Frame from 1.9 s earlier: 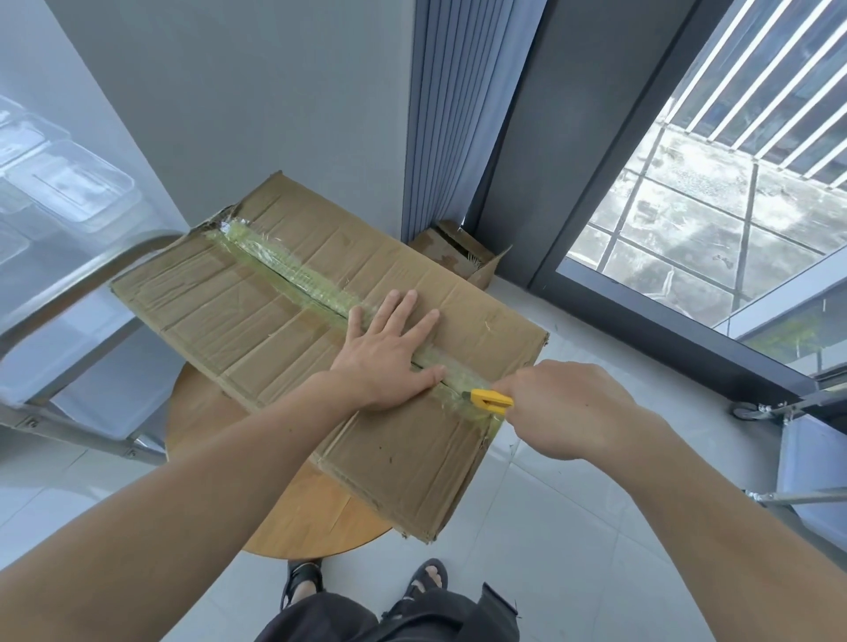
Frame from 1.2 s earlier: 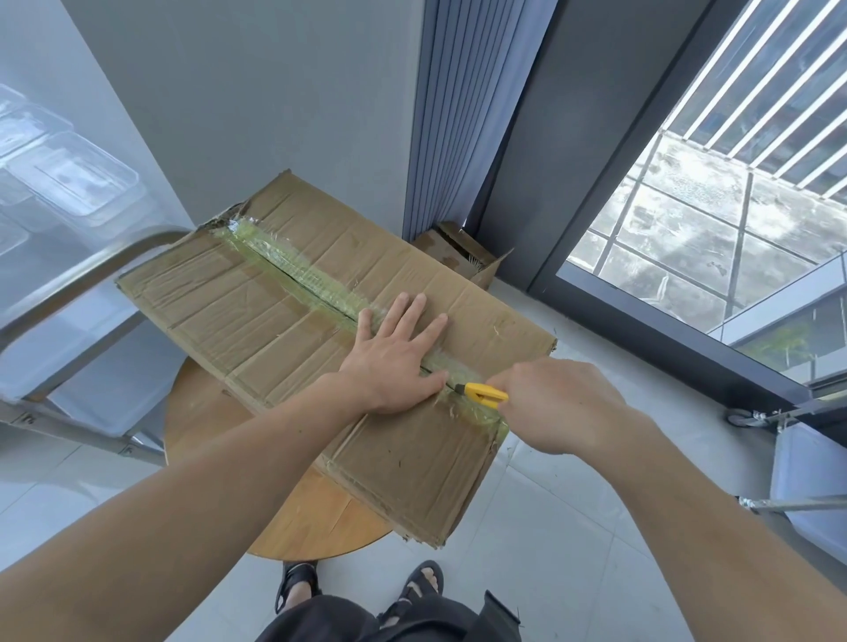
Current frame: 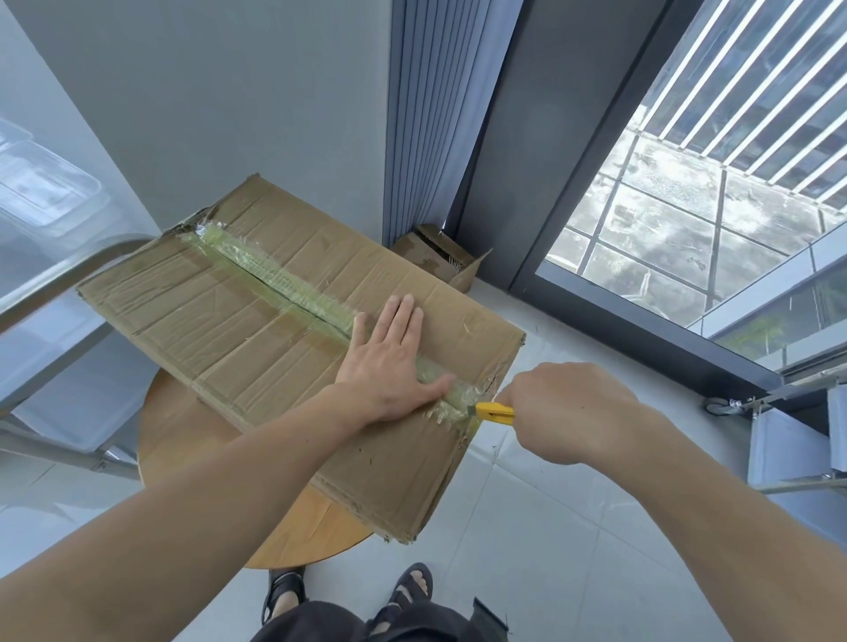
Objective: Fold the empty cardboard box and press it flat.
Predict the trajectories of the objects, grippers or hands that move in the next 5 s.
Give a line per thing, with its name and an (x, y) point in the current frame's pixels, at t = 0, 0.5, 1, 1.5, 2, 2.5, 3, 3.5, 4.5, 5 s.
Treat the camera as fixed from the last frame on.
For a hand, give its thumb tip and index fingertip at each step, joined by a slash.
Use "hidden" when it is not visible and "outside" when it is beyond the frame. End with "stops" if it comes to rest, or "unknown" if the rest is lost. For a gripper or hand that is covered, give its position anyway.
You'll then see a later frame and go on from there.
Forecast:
yellow utility knife: (499, 413) (496, 413) (505, 425) (463, 416) (460, 401) (471, 435) (470, 442) (464, 436) (429, 474) (253, 483)
left hand: (453, 372)/(415, 302) (459, 377)/(428, 305) (471, 377)/(487, 327) (489, 380)/(513, 331) (490, 380)/(515, 332) (476, 399)/(506, 360) (463, 403)/(449, 397) (466, 400)/(442, 399) (424, 357)/(436, 360) (307, 406)/(316, 441)
right hand: (540, 407)/(523, 415) (541, 412)/(520, 421) (521, 437)/(519, 457) (478, 446)/(468, 452) (484, 440)/(471, 440) (494, 467)/(484, 479) (488, 466)/(482, 484) (485, 467)/(475, 479) (442, 462)/(439, 472) (322, 451)/(303, 433)

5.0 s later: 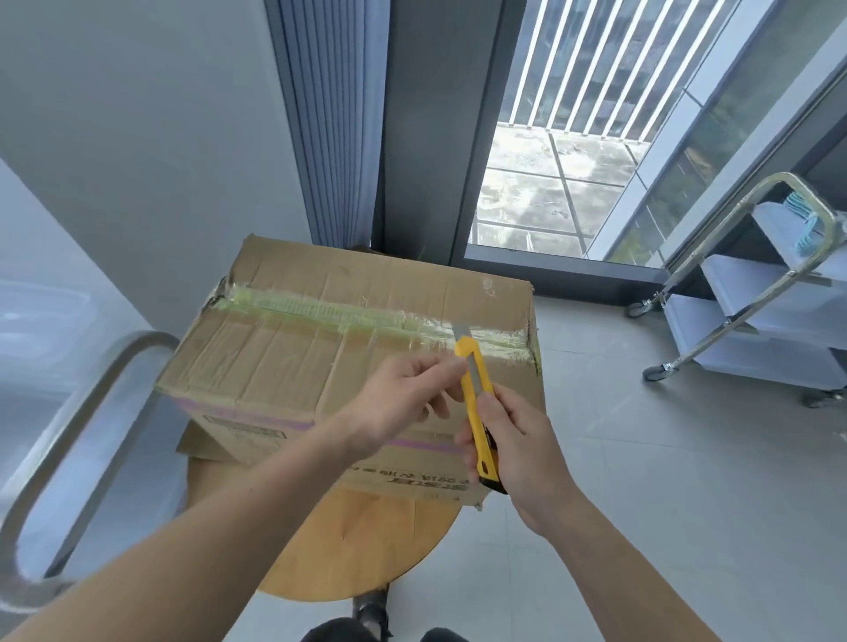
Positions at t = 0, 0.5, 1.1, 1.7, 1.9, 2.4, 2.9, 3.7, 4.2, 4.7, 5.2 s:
large brown cardboard box: (364, 364) (364, 364) (364, 364) (364, 364) (364, 364) (364, 364) (364, 364) (364, 364) (375, 362) (373, 362) (312, 395)
yellow utility knife: (478, 410) (425, 497) (302, 498) (313, 529) (329, 535) stops
left hand: (465, 360)/(469, 390) (409, 453)/(413, 481) (247, 484)/(238, 483) (270, 520)/(267, 526) (295, 523)/(289, 523) (288, 530)/(295, 519) (278, 519)/(287, 501) (288, 353)/(302, 316) (352, 354)/(340, 312) (346, 340)/(325, 296) (291, 374)/(259, 384)
right hand: (483, 391)/(457, 389) (435, 514)/(395, 499) (294, 530)/(281, 492) (309, 533)/(317, 509) (329, 543)/(337, 524) (337, 556)/(343, 530) (334, 545)/(343, 518) (357, 382)/(381, 350) (380, 361)/(412, 324) (374, 352)/(411, 305) (361, 393)/(386, 375)

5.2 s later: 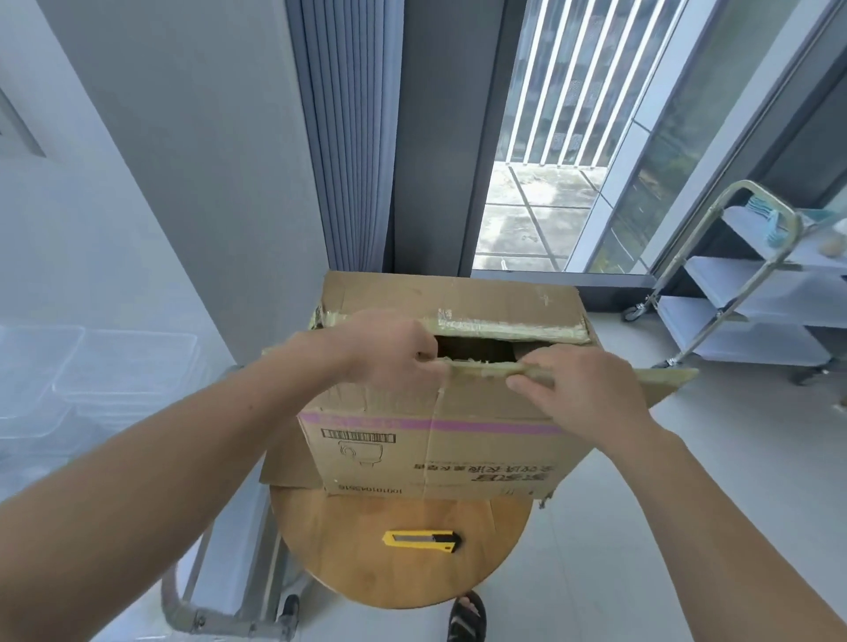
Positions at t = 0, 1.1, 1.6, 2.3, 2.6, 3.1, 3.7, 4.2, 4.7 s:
large brown cardboard box: (450, 384) (456, 382) (461, 364) (451, 381) (458, 379) (465, 333) (453, 340) (455, 360) (453, 354)
left hand: (452, 361)/(418, 376) (434, 443)/(416, 425) (434, 426)/(428, 421) (448, 364)/(437, 364) (447, 323)/(450, 291) (442, 252)/(434, 248) (457, 278)/(439, 247) (451, 297)/(427, 295) (419, 301)/(414, 266)
right hand: (507, 371)/(513, 359) (477, 428)/(478, 410) (473, 428)/(478, 430) (481, 350)/(485, 332) (487, 345)/(481, 303) (499, 244)/(499, 244) (479, 292)/(489, 265) (477, 291)/(493, 291) (474, 285)/(482, 270)

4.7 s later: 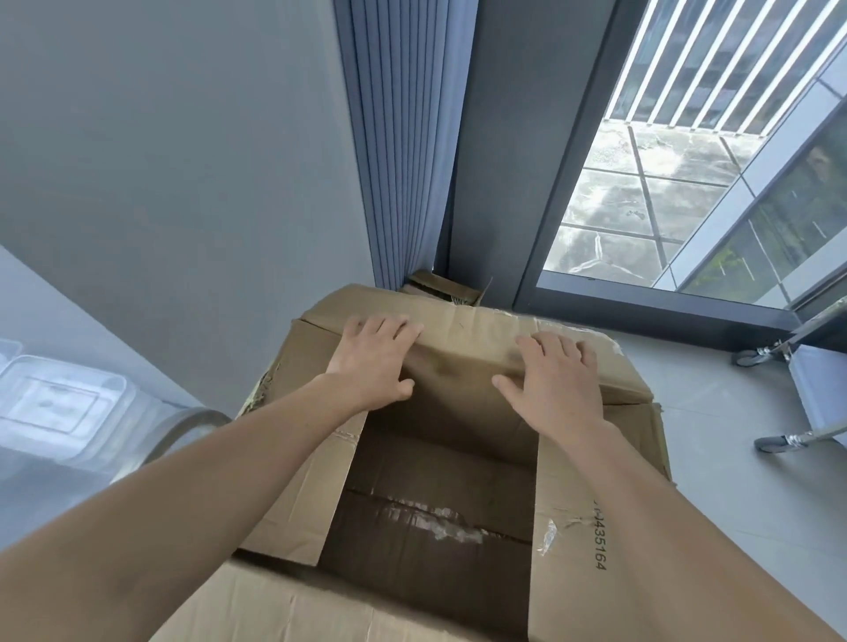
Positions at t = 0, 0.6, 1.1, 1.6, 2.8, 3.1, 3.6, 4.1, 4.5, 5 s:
large brown cardboard box: (443, 470) (441, 499) (342, 554) (380, 530) (415, 524) (413, 519) (419, 525) (444, 586) (427, 536) (427, 535)
left hand: (414, 377)/(419, 323) (283, 391)/(274, 357) (56, 329)/(119, 332) (197, 433)/(196, 438) (364, 453)/(366, 394) (466, 503)/(468, 444) (509, 477)/(507, 431) (605, 481)/(600, 446) (691, 544)/(662, 552) (708, 542)/(654, 545)
right hand: (497, 371)/(518, 343) (330, 438)/(349, 430) (195, 400)/(204, 368) (236, 471)/(235, 445) (469, 540)/(492, 496) (533, 583)/(566, 496) (513, 573)/(565, 485) (812, 638)/(776, 584) outside/(833, 616) (667, 626)/(690, 606)

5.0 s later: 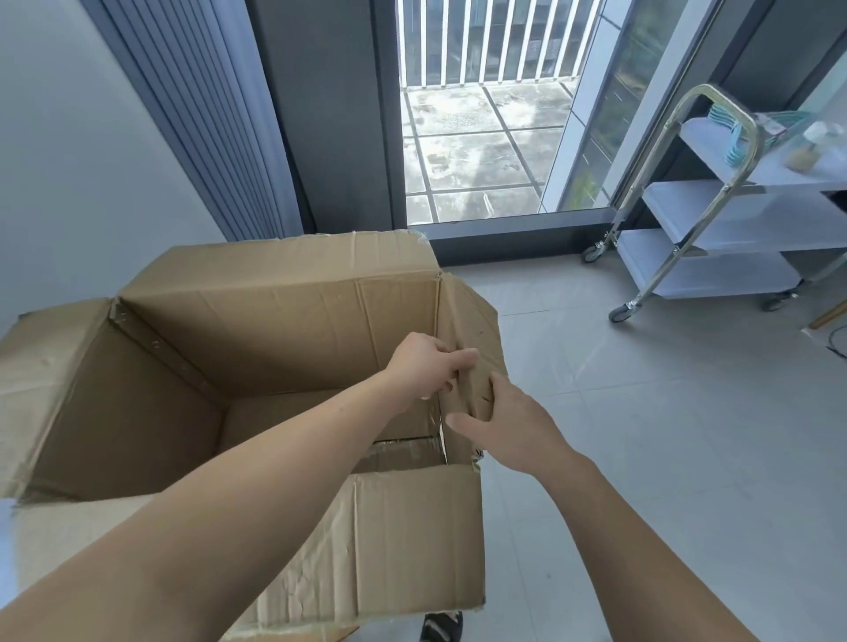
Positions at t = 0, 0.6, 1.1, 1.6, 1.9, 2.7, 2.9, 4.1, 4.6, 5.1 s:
large brown cardboard box: (265, 424) (305, 428) (296, 427) (294, 432) (294, 404) (366, 326) (351, 336) (231, 295) (223, 330) (297, 423)
left hand: (475, 351)/(454, 373) (243, 368)/(222, 341) (107, 418)/(71, 373) (79, 403)/(76, 405) (48, 326)/(52, 335) (123, 217)/(143, 232) (128, 221)/(144, 230) (61, 236)/(62, 213) (9, 270)/(20, 237) (188, 355)/(202, 344)
right hand: (451, 413)/(479, 402) (466, 364)/(482, 353) (461, 358)/(476, 354) (453, 369)/(455, 356) (486, 353)/(485, 345) (563, 382)/(549, 308) (541, 432)/(521, 370) (363, 485)/(372, 428) (283, 472)/(310, 405) (334, 510)/(351, 520)

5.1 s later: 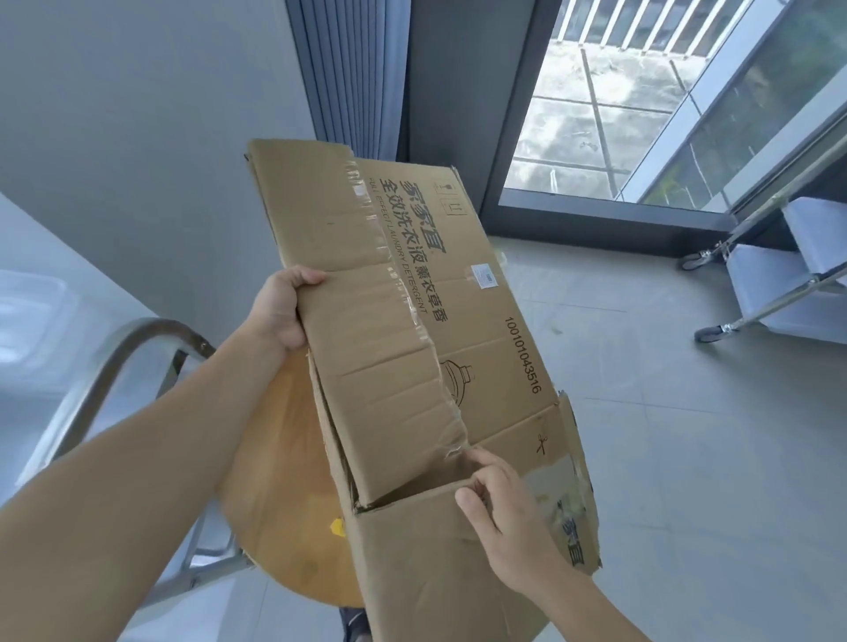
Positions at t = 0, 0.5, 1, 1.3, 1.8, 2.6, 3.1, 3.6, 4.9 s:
large brown cardboard box: (423, 384) (424, 379) (437, 418) (437, 424) (428, 429) (415, 438) (439, 437) (475, 422) (463, 414)
left hand: (326, 284)/(335, 273) (346, 306)/(353, 282) (353, 330)/(339, 314) (353, 350)/(348, 342) (288, 454)/(277, 446) (300, 482)/(299, 505) (345, 456)/(318, 435) (396, 457)/(360, 419) (413, 438)/(382, 415)
right hand: (464, 492)/(472, 504) (450, 482)/(456, 503) (425, 468)/(427, 476) (423, 471)/(423, 484) (376, 531)/(374, 495) (365, 561)/(368, 499) (406, 531)/(391, 482) (443, 490)/(421, 469) (523, 372)/(511, 399)

